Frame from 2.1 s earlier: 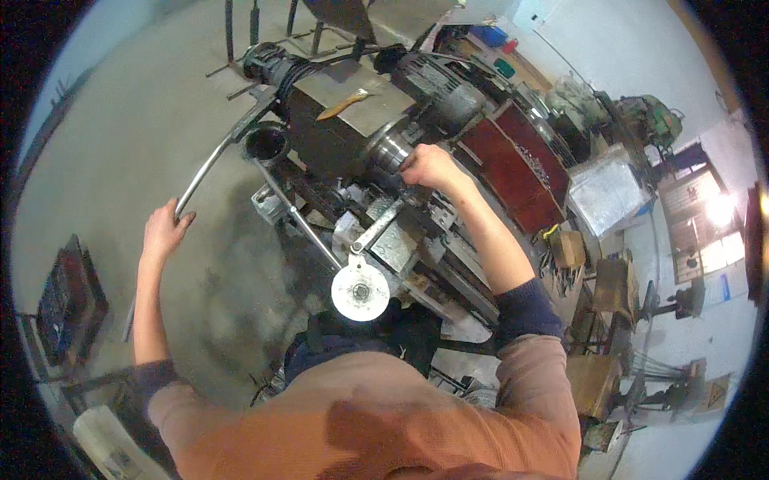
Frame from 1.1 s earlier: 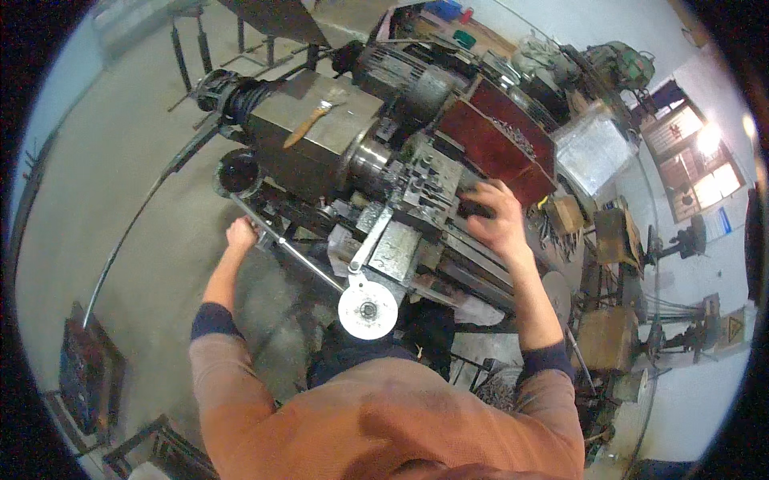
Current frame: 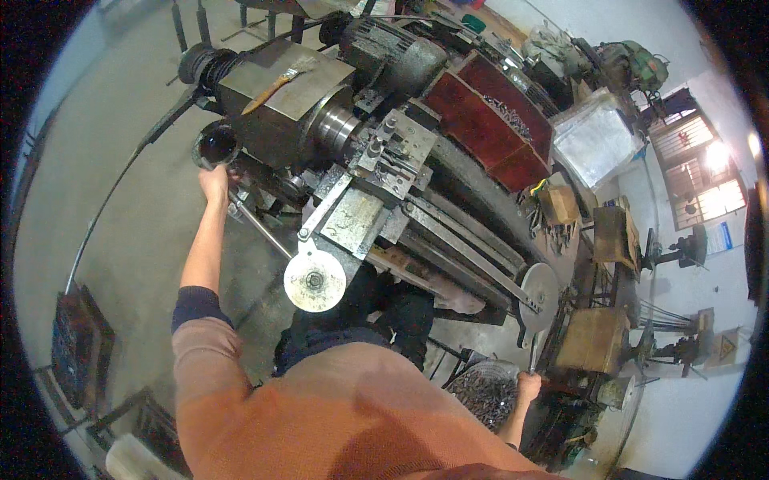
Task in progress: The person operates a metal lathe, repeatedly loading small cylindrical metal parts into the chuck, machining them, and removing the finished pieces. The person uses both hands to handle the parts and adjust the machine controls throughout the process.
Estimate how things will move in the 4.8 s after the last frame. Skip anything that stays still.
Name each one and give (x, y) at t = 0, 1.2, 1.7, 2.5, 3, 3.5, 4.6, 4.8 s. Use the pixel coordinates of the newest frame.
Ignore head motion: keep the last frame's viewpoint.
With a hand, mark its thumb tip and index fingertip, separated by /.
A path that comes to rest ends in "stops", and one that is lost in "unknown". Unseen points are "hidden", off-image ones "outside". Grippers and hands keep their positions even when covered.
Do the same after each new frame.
steel feed lever with white disc: (258, 224) (235, 233) (225, 269) stops
steel feed lever with grey disc: (532, 360) (550, 362) (531, 362) (564, 349) (566, 358) stops
small cylindrical metal part: hidden hidden hidden hidden hidden hidden (326, 154) (357, 159)
left hand: (225, 165)/(225, 165) (183, 190)/(182, 189) (161, 248)/(157, 241) (170, 209)/(164, 209) (233, 193)/(226, 194) (223, 201)/(219, 193) (281, 153)/(293, 154) (347, 151)/(361, 166)
right hand: (523, 374)/(530, 379) (545, 357)/(549, 362) (520, 376)/(524, 382) (558, 348)/(567, 351) (508, 366)/(521, 362) (545, 286)/(553, 272) (354, 197)/(333, 167) (367, 200)/(355, 171)

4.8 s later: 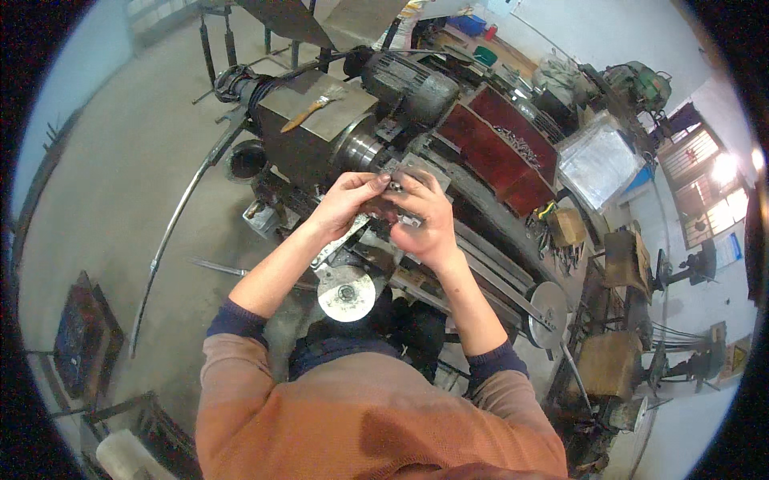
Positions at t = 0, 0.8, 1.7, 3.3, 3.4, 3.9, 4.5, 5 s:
long steel chuck lever: (184, 202) (181, 205) (156, 180) stops
steel feed lever with white disc: (244, 272) (244, 272) (244, 272) (259, 271) (257, 272) (279, 253) (289, 235) (296, 239)
steel feed lever with grey disc: (577, 377) (577, 377) (577, 377) (542, 379) (541, 378) (560, 379) (540, 377) (574, 374)
small cylindrical metal part: (392, 184) (379, 166) hidden hidden hidden hidden hidden hidden
left hand: (384, 176)/(394, 191) (168, 218)/(160, 221) (226, 193)/(221, 184) (196, 226)/(194, 225) (192, 228)/(191, 228) (228, 211)/(232, 214) (253, 189)/(252, 190) (260, 187)/(261, 190)
right hand: (399, 220)/(390, 194) (385, 172)/(383, 164) (441, 176)/(433, 160) (529, 395)/(539, 393) (530, 393)/(538, 392) (554, 380)/(559, 381) (531, 390)/(537, 396) (565, 372)/(575, 371)

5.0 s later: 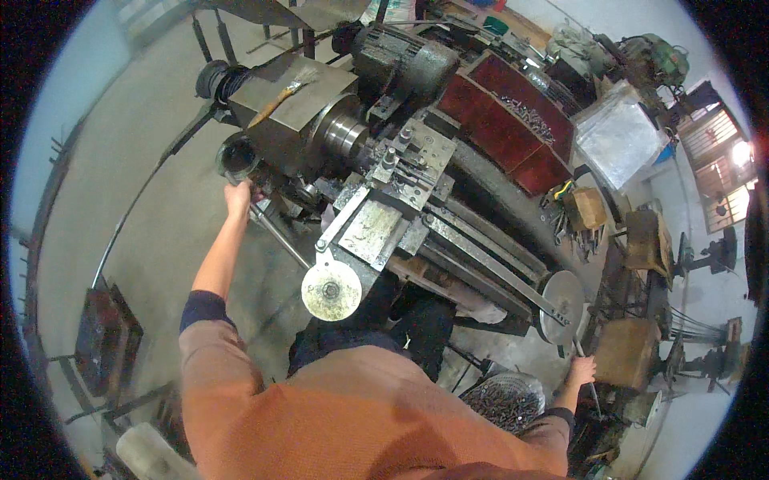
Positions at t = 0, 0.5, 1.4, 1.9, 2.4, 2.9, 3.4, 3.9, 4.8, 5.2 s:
long steel chuck lever: (145, 184) (145, 184) (151, 173) (162, 204) (172, 198) stops
steel feed lever with white disc: (276, 233) (264, 220) stops
small cylindrical metal part: hidden hidden hidden (360, 146) (409, 213) (456, 284) (452, 271) hidden hidden hidden
left hand: (249, 177)/(252, 180) (251, 203)/(244, 201) (162, 176)/(156, 167) (161, 225)/(149, 239) (218, 225)/(211, 210) (445, 284)/(454, 273) (442, 274)/(449, 262) (322, 210)/(325, 201) (278, 194)/(280, 183) (277, 193)/(278, 184)
right hand: (578, 363)/(589, 362) (516, 369)/(530, 362) (450, 181)/(447, 154) (368, 151)/(373, 144) (424, 255)/(407, 224) (457, 330)/(450, 294) (456, 312)/(449, 283) (531, 179)/(542, 149) (512, 401)/(519, 398) (512, 397)/(518, 394)

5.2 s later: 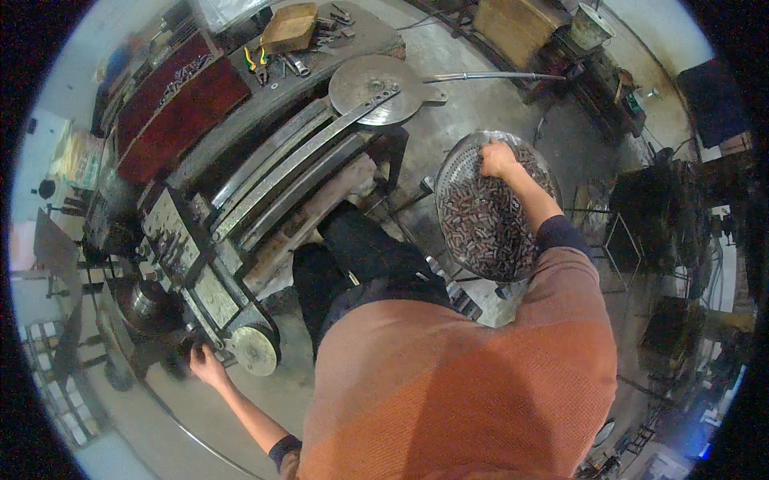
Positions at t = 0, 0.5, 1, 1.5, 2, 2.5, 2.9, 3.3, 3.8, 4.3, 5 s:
long steel chuck lever: (183, 428) (183, 428) (183, 428) (183, 428) (183, 428) (196, 443) (184, 441) (188, 445) stops
steel feed lever with white disc: (206, 375) (206, 375) (206, 375) (206, 375) (206, 375) (206, 375) (206, 375) (206, 375) (206, 375) (219, 366) (219, 367)
steel feed lever with grey disc: (496, 74) (496, 74) (496, 74) (496, 74) (496, 74) (496, 74) (496, 74) (496, 74) (494, 76) (477, 118) (468, 130)
small cylindrical metal part: hidden (449, 153) (258, 270) (193, 302) (160, 278) (163, 272) (161, 276) hidden hidden hidden hidden
left hand: (202, 345)/(197, 341) (207, 349)/(196, 338) (257, 275)/(258, 269) (192, 314)/(198, 309) (199, 451)/(194, 453) (217, 462)/(213, 462) (195, 449)/(189, 450) (223, 362)/(221, 362) (200, 378)/(200, 380) (189, 361)/(191, 361) (189, 364)/(191, 363)
right hand: (487, 167)/(488, 158) (458, 182)/(450, 155) (312, 289)/(259, 283) (218, 292)/(198, 302) (169, 276)/(162, 273) (172, 269)/(164, 267) (171, 272)/(161, 268) (248, 182)/(220, 176) (490, 83)/(489, 69) (493, 128)/(504, 121) (485, 136)/(496, 131)

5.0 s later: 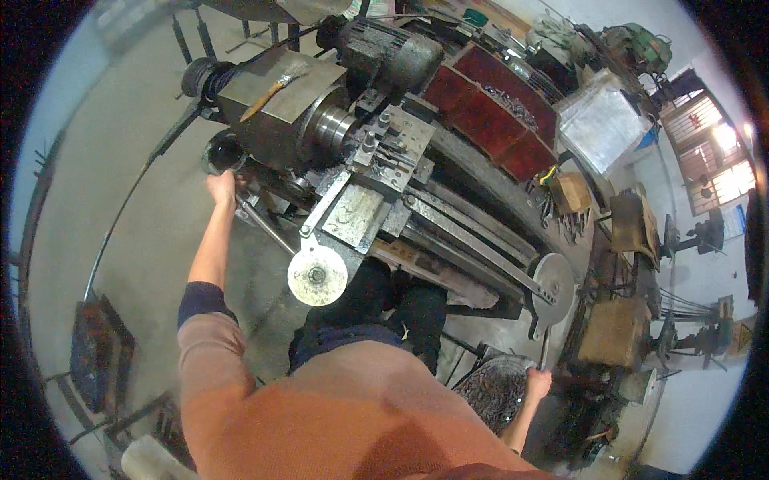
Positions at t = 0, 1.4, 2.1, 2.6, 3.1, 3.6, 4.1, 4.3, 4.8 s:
long steel chuck lever: (135, 186) (135, 186) (135, 186) (135, 186) (130, 188) (129, 201) (129, 201) (129, 201) (150, 196)
steel feed lever with white disc: (262, 222) (228, 262) stops
steel feed lever with grey disc: (542, 360) (555, 357) (582, 353) stops
small cylindrical metal part: hidden hidden hidden hidden hidden (345, 132) (355, 155) (339, 157) (352, 129)
left hand: (231, 170)/(232, 172) (174, 249)/(172, 249) (247, 196)/(239, 194) (237, 203)/(234, 197) (131, 200)/(120, 201) (186, 189)/(181, 190) (348, 151)/(355, 166) (333, 155)/(328, 164) (143, 210)/(136, 207)
right hand: (535, 370)/(540, 375) (550, 366)/(556, 372) (537, 360)/(556, 352) (569, 294)/(583, 282) (351, 137)/(349, 130) (364, 148)/(350, 131) (364, 196)/(351, 170) (359, 184)/(346, 169) (353, 140)/(359, 134)

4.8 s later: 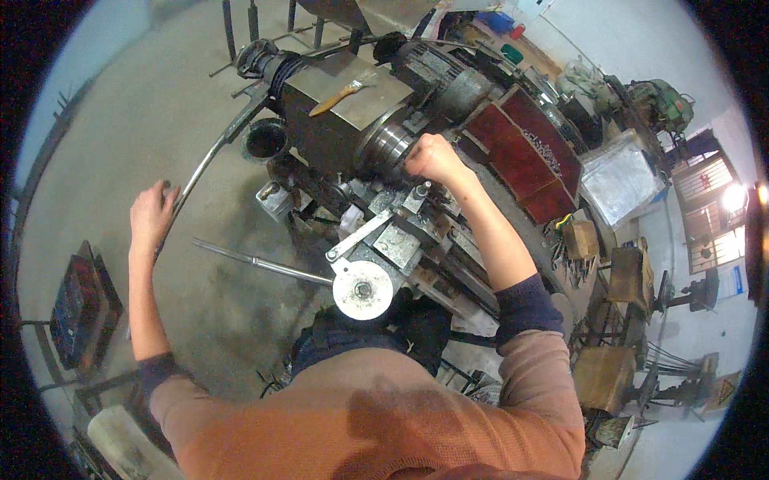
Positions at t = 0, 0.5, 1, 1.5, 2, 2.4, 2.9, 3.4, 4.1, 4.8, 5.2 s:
long steel chuck lever: (195, 178) (158, 152) (165, 157) stops
steel feed lever with white disc: (264, 263) (264, 263) (264, 263) (264, 263) (264, 263) (264, 269) (265, 259) (288, 238) (296, 226) (299, 219) (299, 219)
steel feed lever with grey disc: (575, 388) (575, 388) (575, 388) (568, 388) (564, 388) (543, 388) (538, 385) (553, 396) (553, 390) (568, 402) (568, 402)
left hand: (178, 189)/(169, 183) (139, 170)/(138, 166) (256, 188)/(249, 180) (248, 198)/(251, 187) (214, 226)/(209, 224) (202, 225)/(200, 225) (201, 209)/(199, 206) (249, 190)/(252, 191) (272, 169)/(276, 171) (278, 194)/(270, 191) (274, 198)/(271, 196)
right hand: (409, 166)/(414, 160) (414, 165)/(414, 161) (480, 190)/(474, 172) (571, 336)/(575, 329) (556, 385)/(561, 383) (531, 400)/(535, 401) (526, 399)/(532, 400) (548, 393)/(552, 396) (548, 390)/(552, 397) (527, 389)/(538, 386) (558, 362)/(566, 359)

